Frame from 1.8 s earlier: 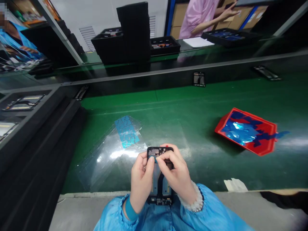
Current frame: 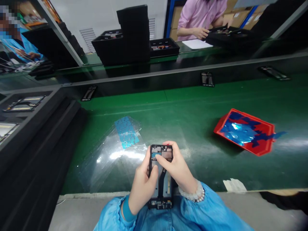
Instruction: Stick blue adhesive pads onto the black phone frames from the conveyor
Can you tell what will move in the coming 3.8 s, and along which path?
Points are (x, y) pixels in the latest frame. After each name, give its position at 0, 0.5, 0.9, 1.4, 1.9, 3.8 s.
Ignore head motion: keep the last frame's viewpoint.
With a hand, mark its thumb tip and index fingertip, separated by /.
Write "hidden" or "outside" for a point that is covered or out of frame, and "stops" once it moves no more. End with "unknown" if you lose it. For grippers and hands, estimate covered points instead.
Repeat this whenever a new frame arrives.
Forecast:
black phone frame: (161, 176) (159, 180) (159, 180) (158, 172) (157, 174) outside
small blue adhesive pad: (154, 156) (153, 157) (153, 157) (182, 152) (223, 130) hidden
left hand: (157, 164)/(150, 147) (155, 166)/(149, 148) (155, 167)/(150, 149) (151, 159)/(144, 146) (147, 155)/(148, 147) outside
right hand: (158, 155)/(163, 145) (159, 154)/(163, 144) (154, 160)/(151, 162) (192, 150)/(189, 150) (226, 130)/(220, 125) (132, 101)/(134, 103)

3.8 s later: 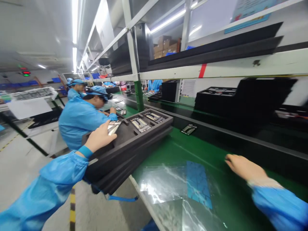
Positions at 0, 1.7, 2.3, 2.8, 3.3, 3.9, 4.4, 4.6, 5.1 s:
black phone frame: (114, 128) (122, 127) (122, 127) (122, 127) (122, 127) hidden hidden hidden hidden
black phone frame: (189, 129) (220, 140) outside outside outside outside outside outside outside
small blue adhesive pad: hidden hidden hidden (205, 197) outside outside outside outside outside
left hand: (114, 134)/(109, 121) (172, 198)/(179, 197) (208, 211)/(203, 187) (205, 205)/(207, 195) (219, 215)/(224, 215) outside outside outside outside
right hand: (220, 157)/(221, 160) (216, 129)/(214, 131) outside (214, 203)/(211, 199) (229, 229)/outside outside outside outside outside

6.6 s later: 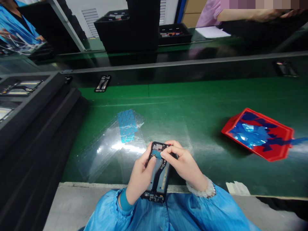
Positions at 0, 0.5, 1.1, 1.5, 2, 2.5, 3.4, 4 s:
left hand: (155, 156)/(152, 142) (155, 157)/(152, 142) (155, 158)/(153, 142) (156, 157)/(155, 144) (156, 154)/(158, 150) (156, 156)/(157, 150) (155, 159)/(151, 144) (155, 158)/(154, 146)
right hand: (162, 152)/(163, 159) (162, 153)/(163, 160) (162, 153)/(163, 160) (163, 154)/(163, 160) (163, 156)/(162, 161) (163, 157)/(162, 159) (162, 155)/(165, 146) (162, 156)/(166, 148)

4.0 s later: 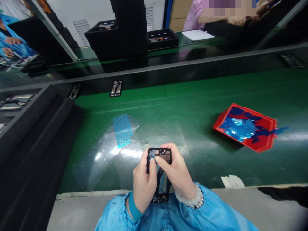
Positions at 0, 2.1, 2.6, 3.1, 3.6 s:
black phone frame: (159, 175) (148, 173) (151, 181) (152, 181) (146, 168)
left hand: (151, 160)/(150, 148) (147, 154)/(146, 140) (151, 156)/(150, 143) (151, 156)/(152, 144) (140, 146)/(141, 140)
right hand: (157, 157)/(161, 149) (259, 121)/(252, 117) (157, 158)/(148, 153) (156, 159)/(148, 153) (160, 174)/(160, 179)

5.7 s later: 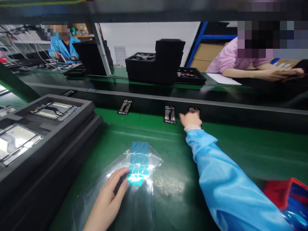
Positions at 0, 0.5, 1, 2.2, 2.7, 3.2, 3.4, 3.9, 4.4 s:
black phone frame: (194, 114) (209, 124) stops
black phone frame: (170, 114) (177, 150) (188, 189) (188, 189) (188, 189) (165, 219) outside outside outside
small blue adhesive pad: hidden hidden hidden (161, 213) (168, 214) (177, 217) (180, 219) (166, 214) (167, 215)
clear sheet of blue pads: (140, 163) (139, 163) (141, 165) (146, 164) stops
left hand: (127, 180)/(130, 169) (129, 167)/(131, 157) (144, 198)/(145, 168) (155, 205)/(158, 200) (153, 209)/(150, 182) (162, 208)/(159, 189) (170, 219)/(167, 196) (166, 217)/(157, 186) (168, 220)/(159, 188)
right hand: (177, 117)/(180, 114) (177, 157)/(186, 138) (161, 198)/(157, 195) (174, 228)/(164, 216) outside/(169, 213) outside/(189, 217) (190, 221)/(187, 229) (174, 215)/(171, 220) (174, 215)/(170, 219)

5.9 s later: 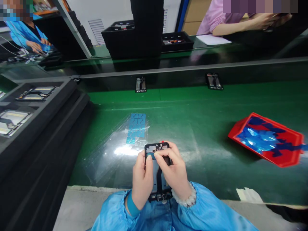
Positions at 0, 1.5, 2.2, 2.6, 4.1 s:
black phone frame: (158, 172) (161, 172) (161, 174) (159, 175) (153, 166)
small blue adhesive pad: (151, 156) (155, 154) (158, 153) (153, 152) (264, 128)
left hand: (149, 156)/(153, 150) (151, 156)/(149, 141) (156, 164)/(153, 141) (154, 160)/(149, 141) (148, 149)/(149, 144)
right hand: (158, 154)/(156, 156) (160, 153)/(159, 142) (157, 153)/(160, 145) (160, 155)/(157, 146) (240, 136)/(234, 135)

